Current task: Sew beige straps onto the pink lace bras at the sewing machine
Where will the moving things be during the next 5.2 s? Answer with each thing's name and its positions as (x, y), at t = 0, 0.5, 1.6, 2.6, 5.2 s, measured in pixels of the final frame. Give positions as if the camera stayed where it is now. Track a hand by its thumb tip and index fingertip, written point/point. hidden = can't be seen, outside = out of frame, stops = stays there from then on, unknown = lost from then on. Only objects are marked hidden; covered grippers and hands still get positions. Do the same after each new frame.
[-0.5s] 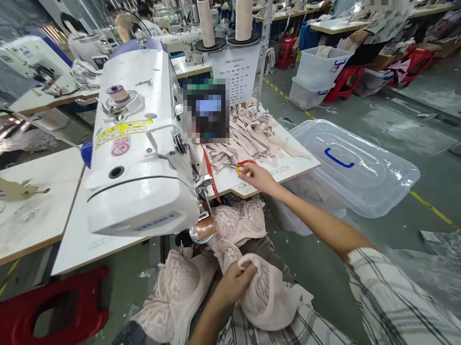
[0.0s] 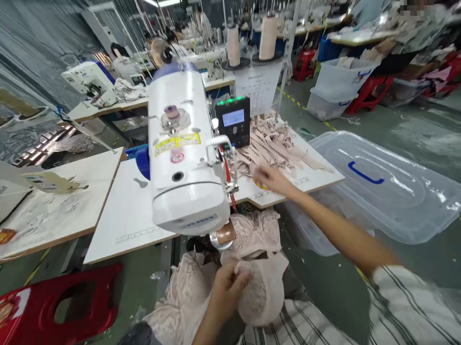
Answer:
pink lace bra: (259, 280) (260, 305) (245, 293) (244, 279) (238, 263)
beige strap: hidden (263, 244) (245, 256) (239, 237) hidden
left hand: (253, 271)/(246, 287) (258, 281)/(249, 296) (246, 277)/(234, 289) (230, 267)/(235, 254) (220, 242)/(224, 238)
right hand: (254, 181)/(255, 186) (272, 220)/(274, 213) (243, 275)/(248, 279) (233, 239)/(233, 245) (219, 212)/(222, 211)

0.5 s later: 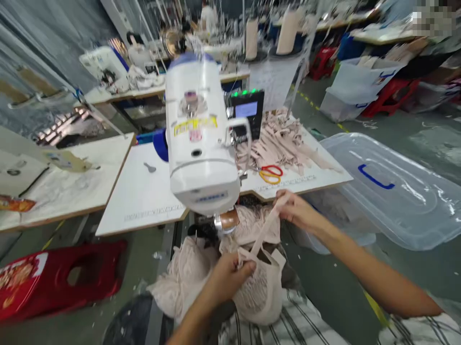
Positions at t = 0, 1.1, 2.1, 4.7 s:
pink lace bra: (258, 283) (245, 272) (245, 259) (240, 245)
beige strap: (265, 230) (247, 240) (242, 221) hidden
left hand: (257, 263)/(247, 275) (246, 259)/(234, 269) (232, 248)/(238, 236) (224, 224)/(228, 222)
right hand: (276, 208)/(279, 203) (244, 254)/(248, 260) (237, 222)/(236, 229) (225, 198)/(228, 198)

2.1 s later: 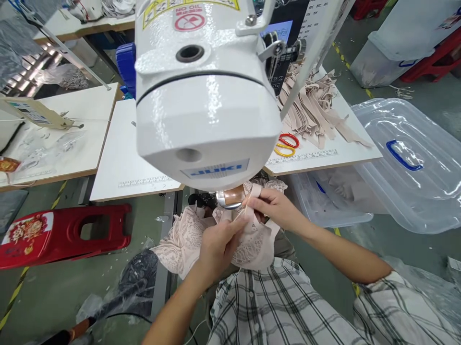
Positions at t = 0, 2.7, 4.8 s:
pink lace bra: (252, 241) (246, 225) (260, 211)
left hand: (236, 227)/(245, 216) (229, 201)/(233, 198) (244, 208)/(242, 189)
right hand: (245, 200)/(242, 206) (230, 170)/(234, 169) unknown

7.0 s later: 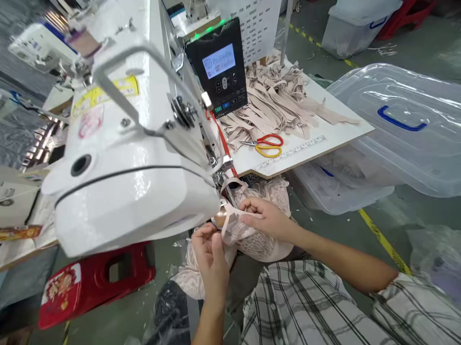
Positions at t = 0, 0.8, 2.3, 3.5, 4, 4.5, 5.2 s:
pink lace bra: (258, 238) (246, 258) (242, 254) hidden hidden hidden (252, 228)
red and yellow scissors: (266, 145) (271, 161) (279, 246) hidden hidden (270, 157) (270, 157)
beige strap: (230, 217) (236, 240) (226, 249) hidden outside (152, 291) (238, 248)
left hand: (213, 233)/(212, 230) (229, 253)/(238, 262) (222, 249)/(233, 252) unknown
right hand: (238, 217)/(239, 215) (262, 156)/(264, 153) (274, 252)/(266, 243) unknown

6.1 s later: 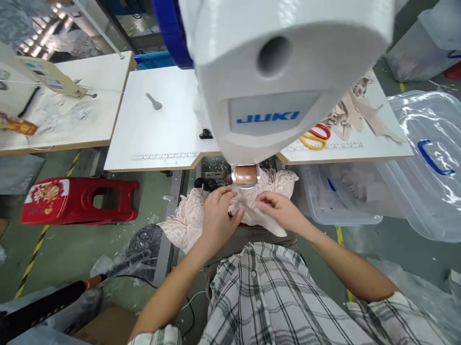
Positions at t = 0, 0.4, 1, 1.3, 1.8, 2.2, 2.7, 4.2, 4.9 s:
pink lace bra: (261, 203) (247, 199) (257, 197) (255, 198) (252, 199) (252, 196) (256, 195) (264, 193) (265, 194)
beige strap: (243, 204) (238, 199) (245, 222) (250, 217) (249, 205) (241, 208) (246, 210) (265, 209) (268, 205)
left hand: (248, 212)/(244, 210) (236, 212)/(246, 205) (251, 222)/(241, 233) (248, 219)/(243, 230) (242, 205)/(238, 206) (245, 210)/(241, 214) (248, 213)/(249, 209) (257, 213)/(259, 217) (262, 203)/(256, 207)
right hand: (255, 202)/(257, 208) (240, 206)/(244, 208) (247, 226)/(247, 224) (257, 217)/(260, 221) (264, 208)/(257, 210) (249, 211)/(243, 212) (250, 210)/(249, 214) (263, 213)/(265, 211) (260, 207)/(258, 211)

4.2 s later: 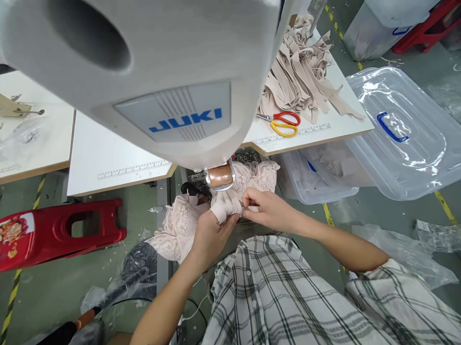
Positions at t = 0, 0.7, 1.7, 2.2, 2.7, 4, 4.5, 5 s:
pink lace bra: (241, 192) (242, 193) (220, 187) (216, 184) (217, 186) (235, 192) (238, 187) (240, 182)
beige strap: (245, 207) (247, 203) (227, 176) (228, 177) (230, 173) hidden hidden hidden
left hand: (237, 213)/(240, 217) (240, 203)/(236, 207) (221, 205)/(221, 183) (217, 195)/(223, 177) (222, 194)/(223, 174) (225, 192)/(216, 169) (221, 193)/(218, 169) (225, 192)/(219, 170)
right hand: (244, 212)/(245, 209) (240, 207)/(239, 211) (227, 174)/(232, 179) (225, 172)/(224, 174) (230, 169)/(224, 172) unknown

